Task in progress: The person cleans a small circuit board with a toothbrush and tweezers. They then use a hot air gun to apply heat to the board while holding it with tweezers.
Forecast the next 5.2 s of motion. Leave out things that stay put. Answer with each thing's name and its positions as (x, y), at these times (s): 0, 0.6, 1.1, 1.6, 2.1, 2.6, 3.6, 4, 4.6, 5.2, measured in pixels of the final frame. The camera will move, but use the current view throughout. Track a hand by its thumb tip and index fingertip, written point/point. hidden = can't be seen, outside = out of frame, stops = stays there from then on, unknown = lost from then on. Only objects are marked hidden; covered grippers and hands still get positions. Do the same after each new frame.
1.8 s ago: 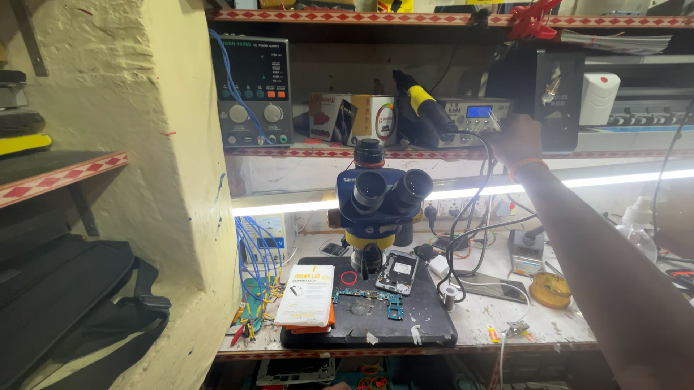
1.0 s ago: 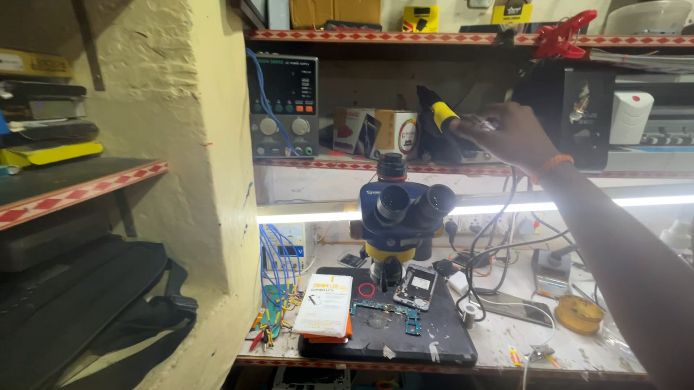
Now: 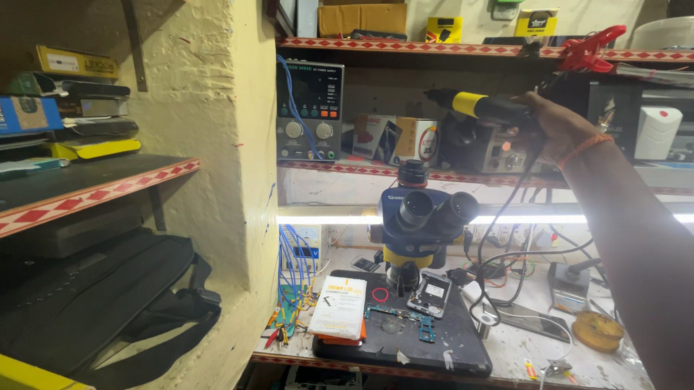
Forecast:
black and yellow hot air gun: (470, 104) (460, 235) outside (339, 345) (389, 315) (386, 312) (392, 329) (398, 320) (399, 330) (400, 327)

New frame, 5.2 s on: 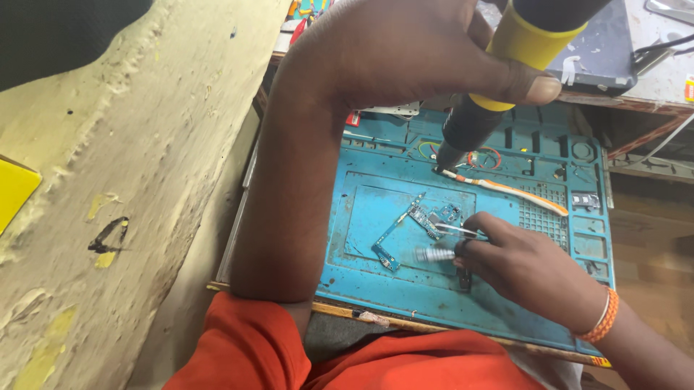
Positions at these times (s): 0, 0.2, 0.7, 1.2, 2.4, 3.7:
black and yellow hot air gun: (526, 46) (527, 46) (527, 54) (530, 56) (533, 57) (491, 84)
metal tweezers: (464, 231) (453, 215) (454, 208) (490, 181) (454, 190) (600, 213)
silver precision screwdriver: (439, 255) (431, 250) (424, 226) (413, 226) (421, 211) (429, 225)
left hand: (542, 104)/(518, 70) (542, 104)/(526, 54) (544, 106)/(535, 49) (546, 110)/(549, 23) (549, 111)/(561, 9) (494, 137)/(521, 33)
right hand: (465, 269)/(465, 253) (443, 258)/(457, 249) (436, 253)/(447, 244) (464, 231)/(464, 221) (432, 236)/(447, 230) (549, 200)/(504, 201)

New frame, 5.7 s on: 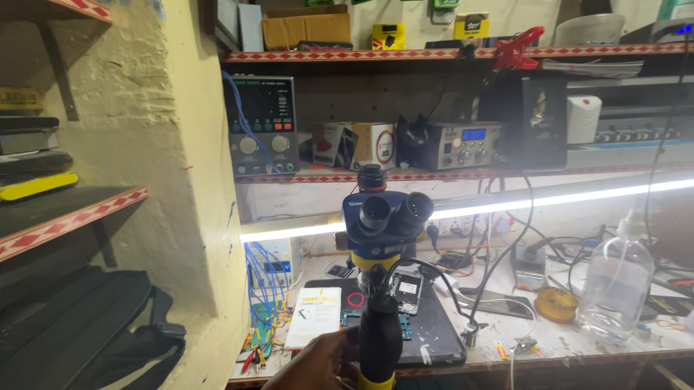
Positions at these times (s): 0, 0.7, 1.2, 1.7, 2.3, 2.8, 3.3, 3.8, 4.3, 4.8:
black and yellow hot air gun: (377, 379) (375, 379) (368, 362) (369, 364) (348, 385) outside outside outside (337, 386) outside
metal tweezers: hidden hidden hidden (491, 134) (454, 295) outside outside outside outside outside
left hand: outside/(381, 340) (375, 388)/(388, 339) (359, 378)/(377, 341) (340, 379)/(362, 351) outside/(353, 357) outside/(374, 349) outside/(363, 352) outside/(365, 344) outside/(351, 340) outside/(354, 348)

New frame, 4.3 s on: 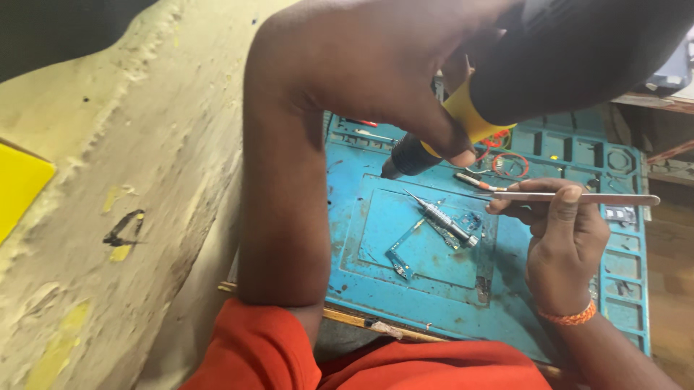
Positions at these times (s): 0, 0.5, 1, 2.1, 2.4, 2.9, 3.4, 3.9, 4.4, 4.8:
black and yellow hot air gun: (466, 117) (464, 127) (482, 128) (490, 130) (492, 135) (489, 135) (495, 134) (521, 134) (533, 128) (529, 130)
metal tweezers: (564, 198) (549, 200) (559, 195) (521, 199) (515, 203) (522, 198) (513, 193) (515, 193) (527, 192) (529, 192)
left hand: (452, 154)/(526, 34) (455, 168)/(540, 50) (451, 163)/(558, 46) (470, 170)/(591, 36) (470, 175)/(598, 53) (464, 170)/(602, 45) (475, 168)/(595, 48) (495, 176)/(605, 45) (503, 171)/(611, 40) (504, 176)/(598, 43)
right hand: (573, 190)/(526, 190) (536, 194)/(512, 190) (547, 189)/(522, 188) (496, 197)/(489, 188) (495, 200)/(488, 188) (497, 197)/(489, 186) (493, 192)/(485, 181) (496, 188)/(488, 178) (505, 188)/(493, 178) (513, 188)/(498, 178)

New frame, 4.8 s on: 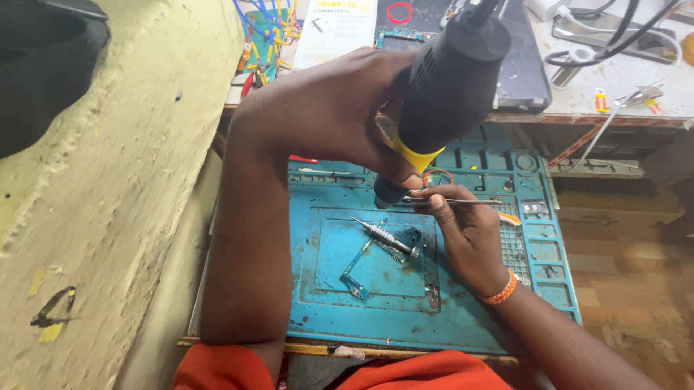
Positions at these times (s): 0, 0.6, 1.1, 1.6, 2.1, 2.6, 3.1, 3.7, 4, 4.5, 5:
black and yellow hot air gun: (415, 153) (439, 145) (416, 141) (353, 117) (360, 114) (374, 121) (387, 137) (388, 138) (384, 138) (387, 139) (389, 141)
metal tweezers: (449, 202) (461, 202) (480, 195) (479, 193) (455, 201) (444, 210) (442, 212) stops
left hand: (406, 192)/(445, 85) (430, 186)/(461, 95) (421, 158)/(432, 85) (357, 124)/(355, 76) (366, 121)/(358, 77) (385, 133)/(367, 82) (403, 153)/(378, 93) (405, 156)/(380, 95) stops
right hand: (434, 200)/(424, 194) (450, 200)/(433, 197) (467, 191)/(452, 188) (469, 186)/(455, 185) (436, 199)/(431, 197) (423, 209)/(424, 206) (420, 212)/(421, 208) stops

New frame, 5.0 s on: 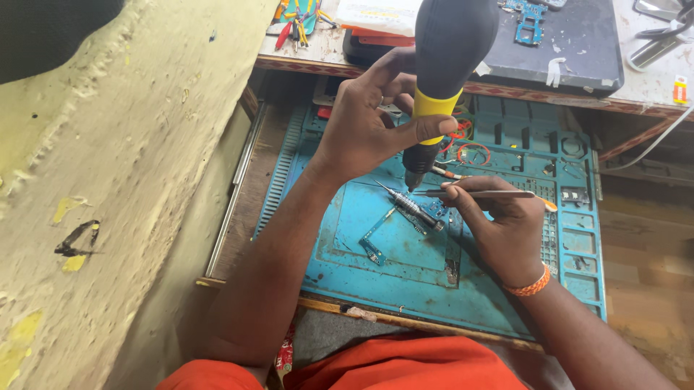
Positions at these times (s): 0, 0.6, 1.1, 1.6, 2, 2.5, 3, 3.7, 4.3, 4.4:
left hand: (449, 132)/(429, 54) (452, 133)/(433, 56) (451, 132)/(434, 58) (450, 133)/(432, 55) (450, 134)/(433, 59) (449, 134)/(432, 59) (455, 135)/(439, 58) stops

